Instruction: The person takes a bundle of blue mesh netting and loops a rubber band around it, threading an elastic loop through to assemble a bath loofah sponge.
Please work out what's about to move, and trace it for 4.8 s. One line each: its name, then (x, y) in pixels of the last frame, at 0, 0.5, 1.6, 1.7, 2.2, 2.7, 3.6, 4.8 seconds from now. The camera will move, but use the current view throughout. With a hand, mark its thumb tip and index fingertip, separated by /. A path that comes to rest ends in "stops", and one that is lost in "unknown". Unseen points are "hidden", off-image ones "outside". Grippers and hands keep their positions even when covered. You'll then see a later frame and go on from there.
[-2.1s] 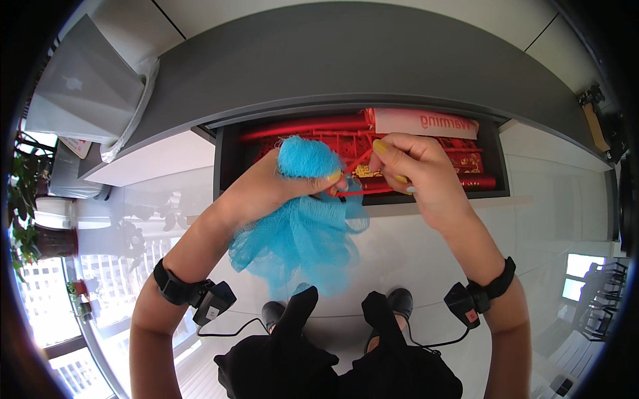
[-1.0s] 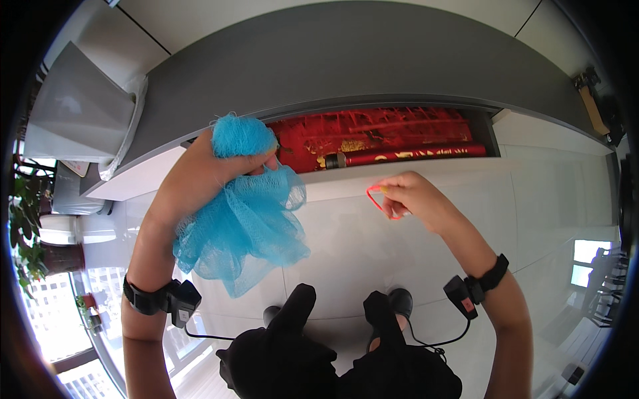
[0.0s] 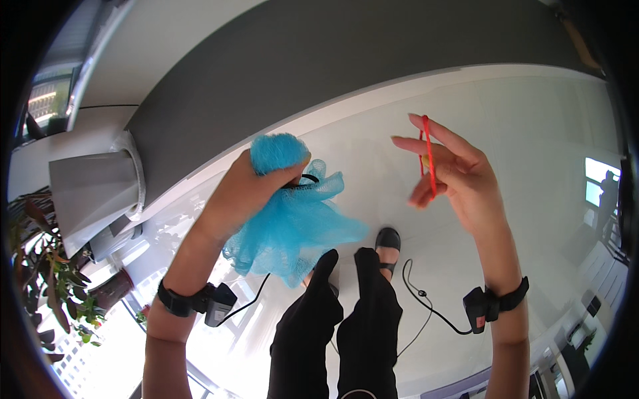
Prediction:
blue mesh netting: (284, 211) outside hidden hidden hidden hidden hidden hidden
black elastic loop: (305, 181) (542, 368) hidden hidden hidden hidden hidden hidden
left hand: (306, 162)/(293, 169) (564, 369)/(533, 336) unknown

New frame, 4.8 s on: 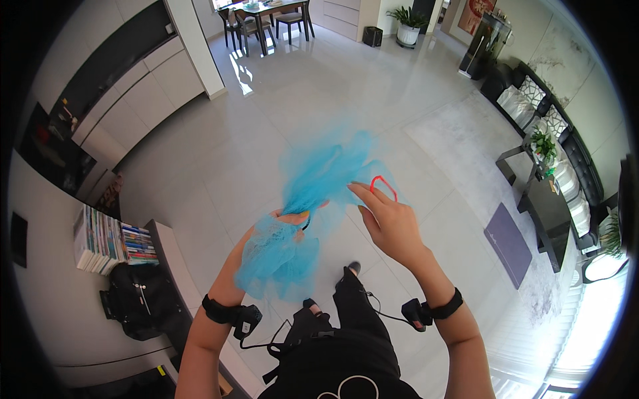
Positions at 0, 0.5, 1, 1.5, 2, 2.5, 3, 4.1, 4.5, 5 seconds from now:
blue mesh netting: (303, 211) (306, 174) (337, 153) (358, 138) (356, 120) (349, 102) (346, 105) (369, 98) (360, 85) (355, 90)
red elastic band: (383, 188) (385, 153) (387, 141) (367, 127) (369, 112) (367, 95) (366, 108) (379, 100) (377, 91) (374, 95)
black elastic loop: (306, 222) (295, 163) (330, 135) (357, 120) (345, 106) (343, 90) (343, 84) (351, 103) (348, 93) (343, 92)
left hand: (295, 229)/(308, 219) (302, 177)/(292, 174) (337, 149)/(325, 148) (363, 136)/(355, 137) (346, 117)/(345, 114) (340, 101)/(340, 98) (332, 94)/(337, 86) (365, 100)/(379, 110) (376, 88)/(378, 89) (373, 92)/(372, 94)
right hand: (372, 213)/(361, 191) (388, 161)/(374, 146) (386, 146)/(391, 132) (362, 143)/(374, 97) (375, 120)/(367, 91) (365, 106)/(371, 64) (363, 116)/(359, 88) (388, 108)/(377, 75) (378, 109)/(374, 71) (376, 110)/(373, 76)

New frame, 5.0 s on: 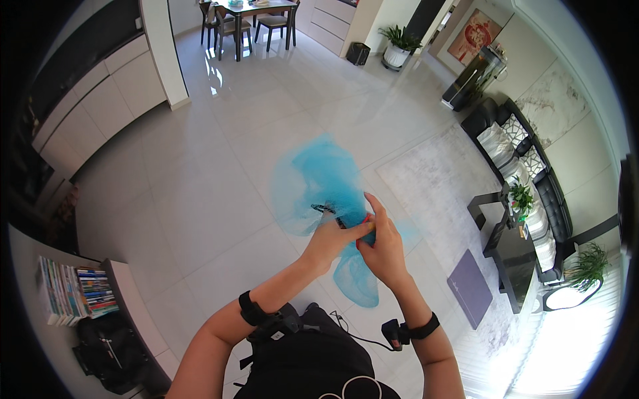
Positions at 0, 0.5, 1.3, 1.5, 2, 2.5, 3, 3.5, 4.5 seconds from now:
blue mesh netting: (341, 207) (340, 204) (330, 203) (336, 207) (328, 196) (321, 199) (309, 188) (313, 177) (364, 94)
red elastic band: (366, 221) (358, 213) (353, 213) (351, 211) (347, 205) (342, 198) (320, 195) (329, 189) (371, 109)
black elastic loop: (323, 209) (312, 203) (317, 195) (303, 189) (305, 183) (299, 197) (278, 180) hidden hidden
left hand: (367, 221)/(363, 217) (354, 209)/(354, 212) (346, 204)/(347, 206) (339, 205)/(341, 198) (336, 189)/(337, 194) (330, 202)/(338, 203) (311, 195)/(316, 183) (310, 188)/(314, 184) (369, 95)/(368, 89)
right hand: (365, 238)/(372, 195) (362, 226)/(365, 215) (358, 219)/(356, 215) (361, 212)/(357, 205) (360, 211)/(354, 207) (356, 216)/(353, 209) (337, 218)/(340, 210) (343, 209)/(340, 197) (382, 111)/(378, 112)

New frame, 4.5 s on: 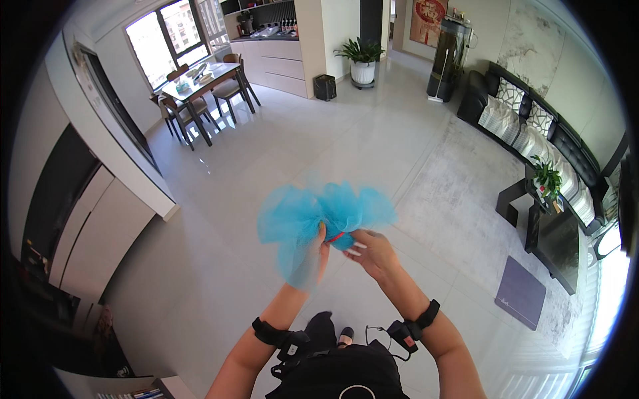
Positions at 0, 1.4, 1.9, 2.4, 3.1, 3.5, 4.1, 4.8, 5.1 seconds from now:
blue mesh netting: (319, 219) (373, 79) (380, 63) (393, 51) (398, 39) (408, 34) (414, 32) stops
red elastic band: (335, 237) (374, 78) (380, 61) (392, 50) (397, 38) (406, 35) (412, 32) stops
black elastic loop: hidden (357, 74) (366, 60) (386, 45) (392, 34) (400, 33) (407, 28) (415, 28) (413, 29)
left hand: (323, 226)/(320, 214) (369, 75)/(370, 79) (376, 61)/(376, 64) (393, 45)/(394, 48) (398, 34)/(400, 36) (406, 32)/(408, 34) (412, 30)/(413, 30) stops
right hand: (352, 230)/(350, 226) (379, 78)/(379, 78) (388, 60)/(385, 57) (399, 51)/(397, 49) (401, 38)/(402, 39) (408, 33)/(409, 32) (416, 31)/(417, 30) stops

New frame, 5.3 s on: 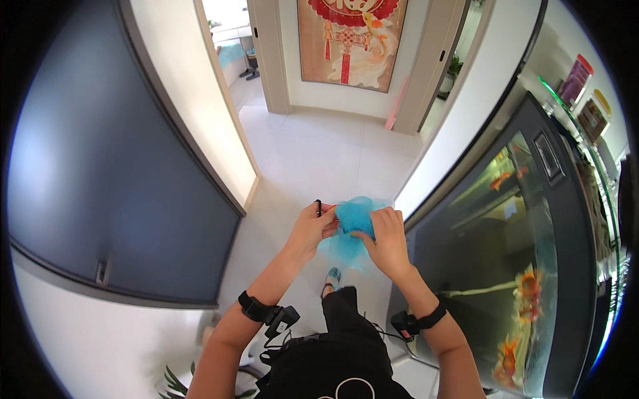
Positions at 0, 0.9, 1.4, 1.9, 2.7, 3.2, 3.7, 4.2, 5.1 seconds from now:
blue mesh netting: (352, 229) (361, 84) (385, 72) (418, 62) (452, 69) (474, 80) (495, 80) (500, 81) (493, 78)
red elastic band: (332, 209) (343, 87) (372, 69) (402, 62) (450, 74) (469, 81) (493, 82) (500, 83) (491, 76)
black elastic loop: (318, 207) (326, 86) (365, 62) (393, 53) (450, 69) (472, 77) (489, 77) (493, 76) (485, 69)
left hand: (335, 208)/(338, 212) (338, 86)/(341, 89) (370, 67)/(373, 70) (401, 57)/(401, 60) (454, 68)/(454, 74) (474, 79)/(472, 81) (492, 79)/(490, 78) (495, 78)/(495, 78) (490, 73)/(490, 71)
right hand: (364, 232)/(368, 222) (377, 82)/(373, 80) (402, 73)/(398, 73) (430, 64)/(425, 61) (464, 65)/(465, 67) (489, 78)/(488, 80) (490, 81)/(498, 83) (501, 85)/(503, 86) (493, 82)/(493, 80)

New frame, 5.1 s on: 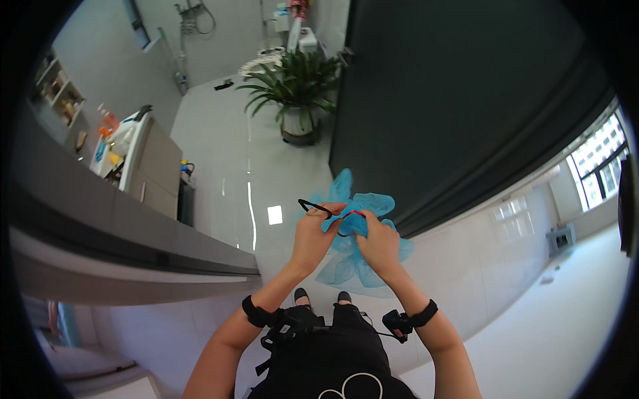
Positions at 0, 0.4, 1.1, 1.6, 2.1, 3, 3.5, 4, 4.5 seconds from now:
blue mesh netting: (355, 229) (347, 224) (350, 218) (353, 174) (357, 211) (374, 225) (362, 231) (339, 216) (319, 177)
red elastic band: (351, 215) (339, 207) (346, 150) (365, 82) (351, 134) (365, 167) (365, 152) (316, 148) (260, 161)
black elastic loop: (315, 207) (301, 203) (321, 122) (332, 76) (329, 91) (346, 152) (343, 166) hidden hidden
left hand: (339, 219)/(342, 205) (329, 210)/(323, 206) (336, 123)/(340, 130) (347, 51)/(361, 67) (354, 104)/(354, 107) (392, 186)/(386, 154) (381, 183)/(373, 187) (332, 133)/(332, 156) (287, 161)/(295, 148)
right hand: (358, 233)/(365, 214) (349, 224)/(351, 201) (350, 200)/(361, 145) (362, 142)/(358, 134) (423, 157)/(418, 148) (360, 155)/(358, 156) (368, 133)/(362, 133) (336, 197)/(341, 148) (383, 199)/(390, 196)

